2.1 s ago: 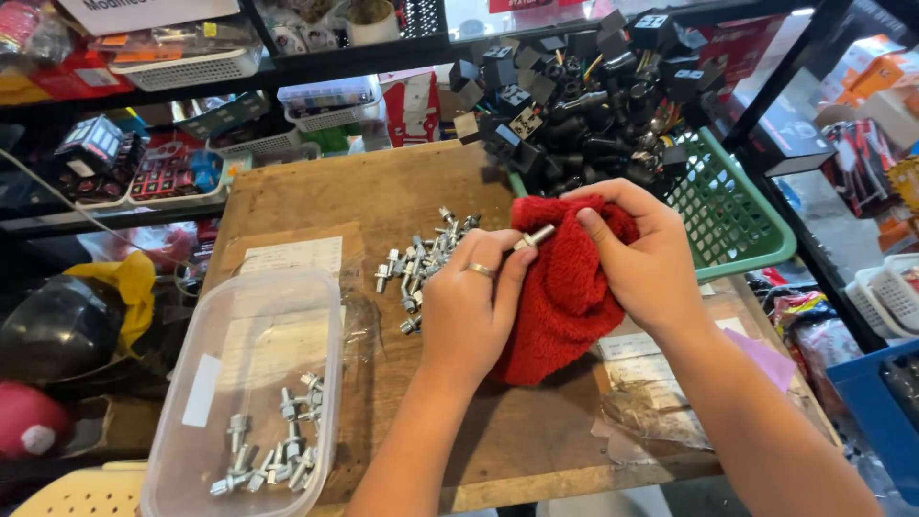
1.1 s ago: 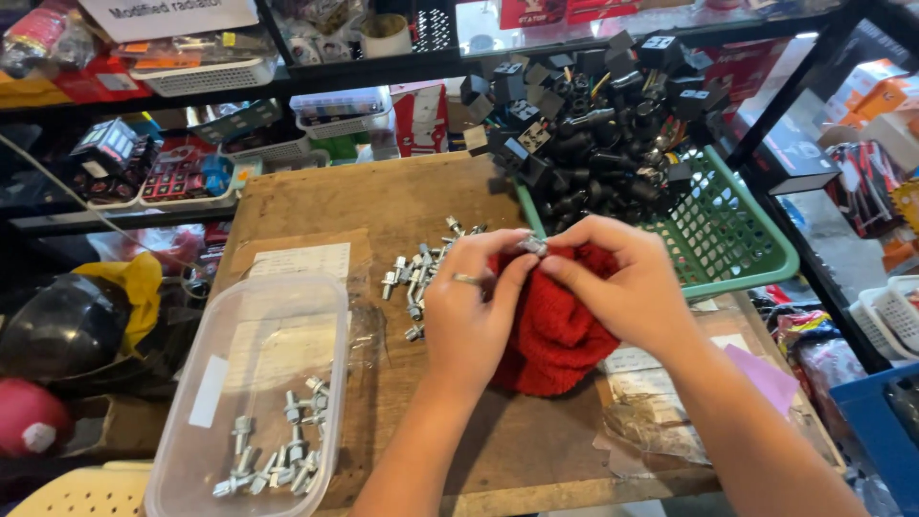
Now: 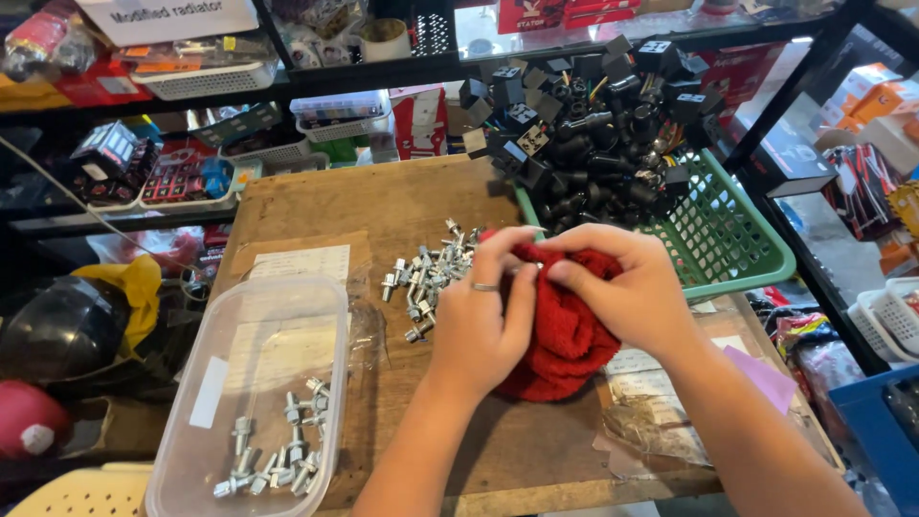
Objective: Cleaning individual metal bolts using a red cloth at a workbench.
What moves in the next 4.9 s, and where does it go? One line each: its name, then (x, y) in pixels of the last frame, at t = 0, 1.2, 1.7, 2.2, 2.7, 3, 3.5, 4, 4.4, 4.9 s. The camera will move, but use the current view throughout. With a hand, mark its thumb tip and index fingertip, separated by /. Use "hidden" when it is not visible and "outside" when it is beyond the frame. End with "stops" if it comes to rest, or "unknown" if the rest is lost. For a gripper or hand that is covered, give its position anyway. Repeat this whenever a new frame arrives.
red cloth: (557, 323) (556, 296) (563, 296) (560, 303) (557, 302) (554, 302) (570, 285) (554, 282) (552, 308) (541, 319)
handful of silver bolts: (279, 462) (279, 462) hidden hidden hidden hidden (204, 413) (454, 251) (465, 261) (476, 261)
left hand: (530, 272)/(531, 231) (422, 269)/(385, 253) (318, 404)/(295, 418) (336, 405)/(307, 466) (341, 406)/(307, 489) (342, 407)/(322, 444) (141, 379)/(189, 373) (448, 225)/(452, 225) (453, 233)/(477, 249) (476, 234)/(475, 250)
right hand: (541, 264)/(539, 244) (624, 205)/(610, 209) (609, 205)/(598, 214) (598, 213)/(594, 222) (600, 213)/(591, 220) (598, 213)/(590, 221) (637, 187)/(620, 197) (589, 201)/(577, 198) (548, 224)/(552, 217) (500, 293)/(499, 249)

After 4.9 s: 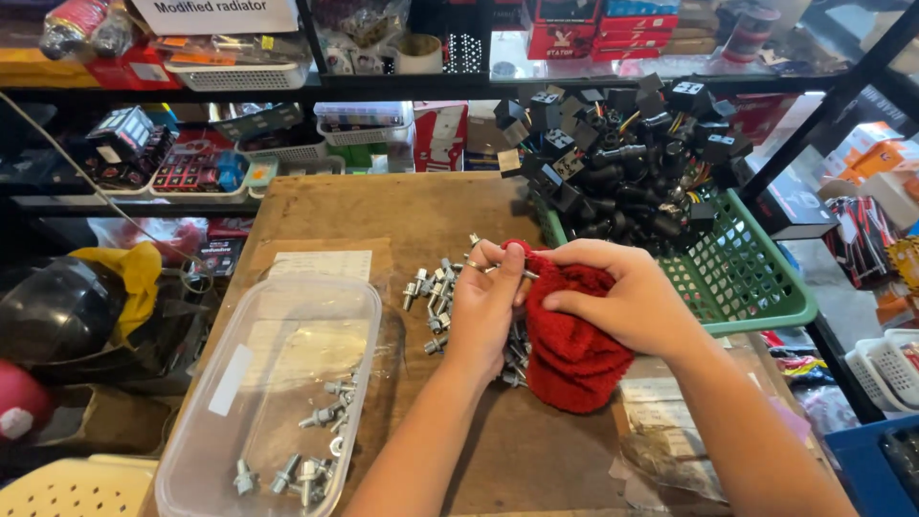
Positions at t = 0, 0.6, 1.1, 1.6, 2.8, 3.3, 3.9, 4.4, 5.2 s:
red cloth: (577, 333) (584, 332) (590, 320) (583, 330) stops
handful of silver bolts: (517, 271) (554, 264) (558, 258) (559, 263) (562, 267) (566, 269) (571, 271) (566, 272) (575, 275)
left hand: (516, 245)/(512, 261) (535, 248)/(544, 282) (541, 255)/(547, 266) (555, 269)/(556, 260) (564, 273)/(558, 269) (570, 281)/(560, 263) (529, 257)/(558, 258) (546, 268)/(564, 278) (567, 279)/(571, 275)
right hand: (538, 304)/(539, 262) (564, 269)/(567, 250) (587, 257)/(590, 231) (576, 267)/(572, 243) (581, 266)/(582, 254) (583, 266)/(586, 253) stops

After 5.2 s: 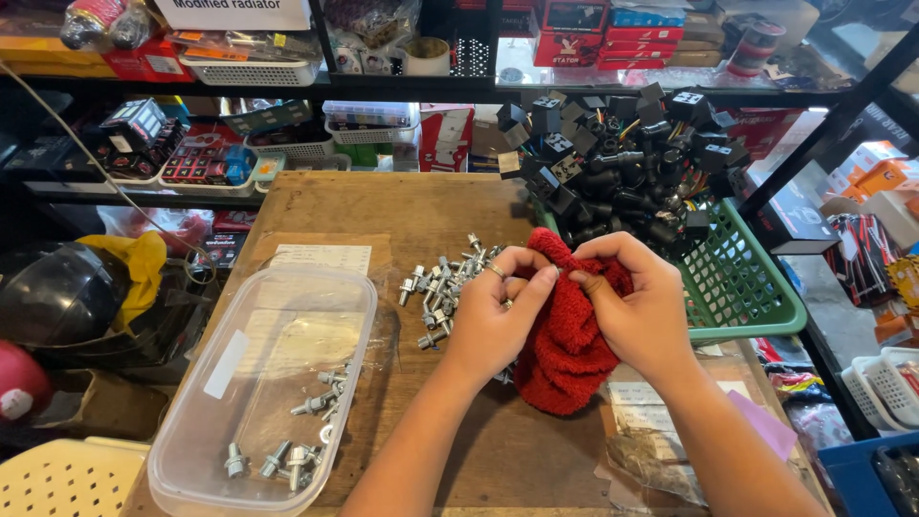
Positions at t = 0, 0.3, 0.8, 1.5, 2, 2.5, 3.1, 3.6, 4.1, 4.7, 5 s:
handful of silver bolts: (554, 270) (552, 274) (536, 276) (550, 262) (552, 257) (550, 264) (550, 269) (547, 268) (545, 273) (518, 254) (551, 282)
left hand: (552, 277)/(556, 274) (540, 271)/(556, 283) (524, 254)/(539, 298) (550, 270)/(549, 258) (544, 266)/(551, 252) (548, 277)/(549, 256) (554, 278)/(542, 268) (550, 277)/(543, 262) (543, 266)/(533, 291) (505, 241)/(502, 286) (550, 270)/(533, 297)
right hand: (569, 266)/(574, 255) (566, 267)/(570, 260) (551, 282)/(553, 261) (569, 269)/(574, 242) (571, 266)/(579, 245) (574, 264)/(576, 249) (575, 268)/(577, 259) (568, 269)/(570, 250) (561, 279)/(558, 260) (562, 273)/(558, 249) (546, 293)/(547, 265)

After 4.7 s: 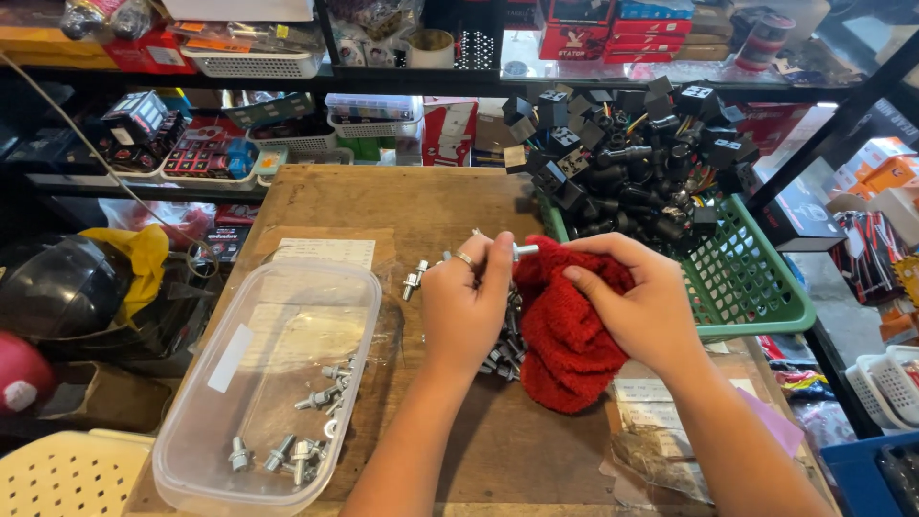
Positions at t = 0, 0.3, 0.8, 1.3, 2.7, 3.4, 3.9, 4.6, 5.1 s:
red cloth: (570, 327) (572, 343) (578, 326) (574, 325) (578, 325) (576, 320) (582, 312) stops
handful of silver bolts: (521, 251) (555, 279) (551, 255) (556, 261) (548, 262) (544, 265) (471, 271) hidden hidden
silver metal bolt: hidden hidden hidden hidden (417, 365) (417, 365) hidden hidden (398, 418)
left hand: (508, 238)/(505, 284) (554, 267)/(536, 295) (546, 262)/(540, 258) (561, 278)/(540, 252) (549, 274)/(538, 260) (535, 258)/(527, 283) (503, 251)/(488, 273) (394, 422)/(377, 367) (411, 419)/(368, 393)
right hand: (566, 270)/(561, 246) (550, 291)/(550, 262) (573, 260)/(564, 236) (575, 256)/(576, 241) (572, 264)/(564, 245) (579, 261)/(579, 244) (596, 245)/(598, 229) (592, 243)/(590, 232) (590, 245)/(589, 236)

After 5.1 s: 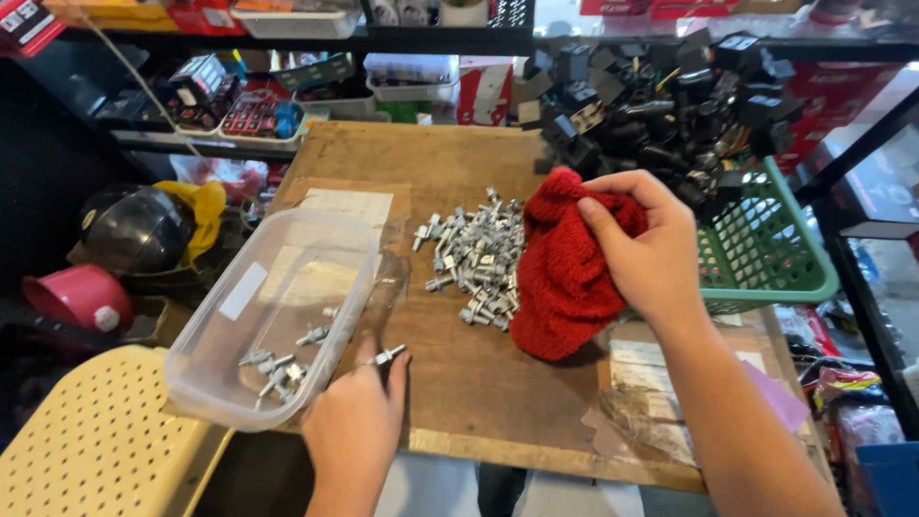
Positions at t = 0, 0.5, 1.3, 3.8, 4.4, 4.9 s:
red cloth: (570, 269) (568, 268) (584, 248) hidden (587, 259) (581, 269)
handful of silver bolts: hidden hidden hidden (507, 230) (517, 194) (536, 215)
silver metal bolt: (388, 355) (519, 258) hidden hidden hidden hidden
left hand: (405, 360)/(369, 333) (530, 270)/(515, 254) (534, 216)/(517, 234) (507, 206)/(515, 222) (507, 194)/(523, 182) (539, 224)/(534, 214)
right hand: (586, 202)/(586, 192) (570, 212)/(575, 185) (652, 186)/(642, 176) unknown

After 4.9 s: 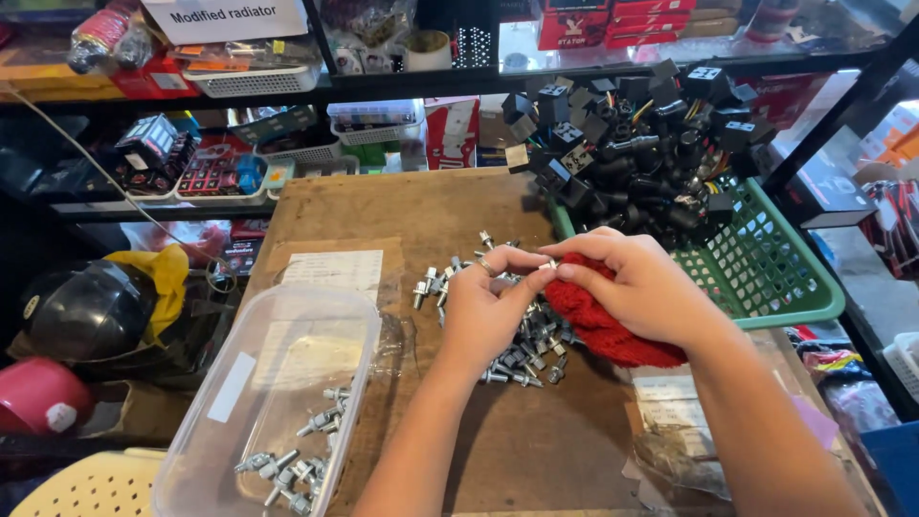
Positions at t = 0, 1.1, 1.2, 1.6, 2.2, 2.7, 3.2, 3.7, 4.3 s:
red cloth: (606, 319) (590, 317) (584, 323) (571, 317) (599, 296) (594, 317) (595, 313) (602, 320) (610, 301)
handful of silver bolts: (547, 266) hidden hidden hidden (529, 254) (534, 265) (539, 277) (556, 263) (542, 270)
left hand: (552, 275)/(545, 264) (549, 278)/(524, 250) (549, 280)/(519, 245) (429, 223)/(450, 227) (521, 264)/(484, 218) (544, 268)/(499, 210) (544, 261)/(522, 237) (559, 269)/(557, 244) (538, 279)/(543, 246)
right hand: (560, 269)/(545, 254) (563, 284)/(539, 231) (552, 304)/(533, 241) (554, 294)/(529, 241) (581, 262)/(589, 207) (564, 277)/(565, 258) (571, 270)/(570, 261) (568, 284)/(567, 270) (603, 242)/(591, 233)

